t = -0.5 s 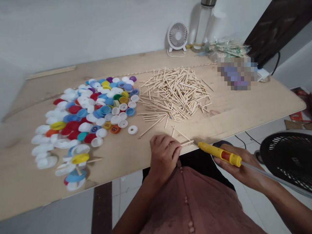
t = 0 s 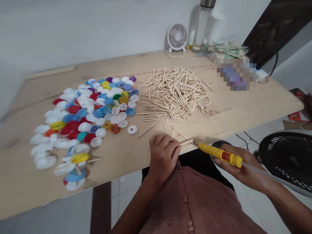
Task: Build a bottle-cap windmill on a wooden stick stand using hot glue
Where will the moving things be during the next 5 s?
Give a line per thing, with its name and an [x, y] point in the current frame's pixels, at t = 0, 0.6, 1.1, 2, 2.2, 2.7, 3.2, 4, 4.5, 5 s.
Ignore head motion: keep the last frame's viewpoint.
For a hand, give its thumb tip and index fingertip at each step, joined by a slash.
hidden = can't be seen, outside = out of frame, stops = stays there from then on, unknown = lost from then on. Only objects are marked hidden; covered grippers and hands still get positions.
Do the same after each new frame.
yellow hot glue gun: [221, 154] [221, 155] [231, 156] [202, 167] [200, 163] [195, 162] [191, 161] [191, 161] stops
left hand: [179, 145]/[181, 148] [181, 147]/[182, 150] [180, 146]/[181, 150] [163, 150]/[170, 150] [165, 149]/[170, 148] [164, 146]/[172, 145] [165, 145]/[173, 145] [165, 142]/[172, 141] stops
right hand: [216, 161]/[226, 164] [216, 162]/[225, 165] [222, 165]/[220, 160] [196, 173]/[205, 176] [195, 169]/[202, 172] [191, 168]/[198, 171] [188, 167]/[195, 170] [187, 167]/[195, 170] [186, 166]/[193, 169] [186, 164]/[192, 167]

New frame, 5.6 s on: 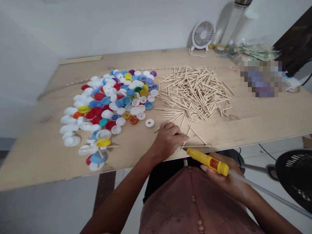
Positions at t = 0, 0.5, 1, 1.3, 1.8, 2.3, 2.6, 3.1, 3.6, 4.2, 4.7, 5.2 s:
yellow hot glue gun: [209, 162] [214, 163] [248, 133] [264, 118] [261, 116] [259, 118] stops
left hand: [184, 139]/[189, 140] [184, 139]/[188, 140] [178, 145]/[185, 142] [176, 147]/[183, 144] [177, 148]/[183, 144] [177, 148]/[184, 145] [178, 149]/[184, 146] stops

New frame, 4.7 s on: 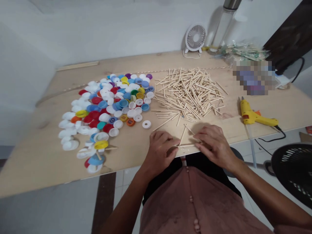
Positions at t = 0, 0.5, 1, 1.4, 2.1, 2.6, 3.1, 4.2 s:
left hand: [176, 148]/[181, 145] [176, 148]/[181, 145] [177, 149]/[182, 145] [175, 151]/[180, 144] [176, 157]/[181, 148] [175, 157]/[182, 149] [168, 145]/[172, 146] [127, 149]/[131, 147]
right hand: [198, 144]/[195, 140] [208, 147]/[204, 143] [208, 145]/[205, 143] [209, 147]/[206, 140] [212, 151]/[204, 143] [213, 149]/[207, 142] [208, 148]/[203, 141] [194, 140]/[200, 143]

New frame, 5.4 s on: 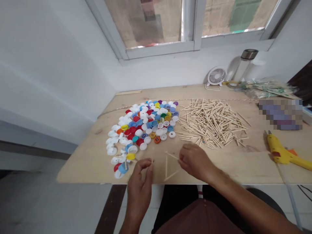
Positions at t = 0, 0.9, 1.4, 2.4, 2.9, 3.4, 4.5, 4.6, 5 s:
wooden stick triangle: [172, 166] [159, 161] stops
white bottle cap with a hole: [172, 135] [170, 136] [173, 140] [190, 165] [197, 165] [193, 164] [196, 159] [196, 159] [198, 162]
thin wooden stick: [153, 161] [173, 174] stops
left hand: [152, 166]/[151, 165] [175, 171]/[178, 172] [171, 171]/[176, 170] [187, 163]/[193, 154] [195, 162]/[199, 155] [192, 162]/[197, 157] [192, 158]/[196, 152] [192, 159]/[196, 152] [192, 161]/[197, 154]
right hand: [181, 159]/[182, 161] [171, 138]/[172, 134] [174, 142]/[173, 138] [191, 170]/[191, 161] [201, 173]/[195, 159] [200, 173]/[192, 158] [197, 164]/[192, 154] [198, 165]/[193, 155] [204, 162]/[195, 156]

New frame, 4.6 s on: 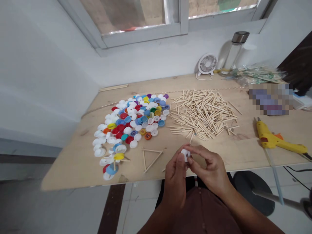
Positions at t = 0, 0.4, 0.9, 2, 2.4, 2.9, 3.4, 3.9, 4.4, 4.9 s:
white bottle cap with a hole: [185, 155] [187, 157] [187, 156] [183, 155] [182, 157] [182, 155] [170, 149] hidden hidden hidden
left hand: [182, 154]/[187, 146] [182, 156]/[188, 148] [186, 155]/[192, 148] [181, 154]/[185, 150] [182, 154]/[186, 151] [182, 154]/[186, 150] [171, 145]/[175, 141] [168, 128]/[170, 129] [174, 120]/[174, 121] [173, 120]/[174, 122]
right hand: [189, 159]/[183, 150] [195, 156]/[185, 151] [191, 153]/[185, 153] [191, 162]/[185, 161] [189, 160]/[186, 164] [189, 155]/[188, 161] [194, 155]/[192, 158] [182, 147]/[182, 151] [181, 140]/[182, 143] [184, 131]/[185, 133]

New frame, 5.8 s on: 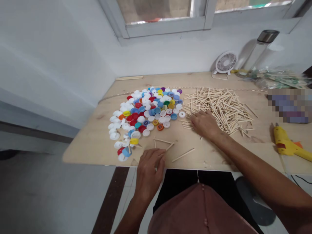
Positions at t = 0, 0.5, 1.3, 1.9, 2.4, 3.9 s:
thin wooden stick: [183, 155] [183, 155] [187, 153] [201, 151] stops
thin wooden stick: hidden [190, 117] [206, 148] [209, 141] [205, 144] [210, 152]
left hand: [163, 157]/[167, 153] [163, 157]/[165, 154] [179, 156]/[181, 154] [198, 158]/[201, 154] [195, 159]/[198, 155] [197, 158]/[200, 155]
right hand: [194, 122]/[193, 123] [194, 122]/[194, 124] [211, 152]/[214, 158] [211, 143]/[213, 149] [205, 139]/[204, 140] [216, 156]/[217, 159]

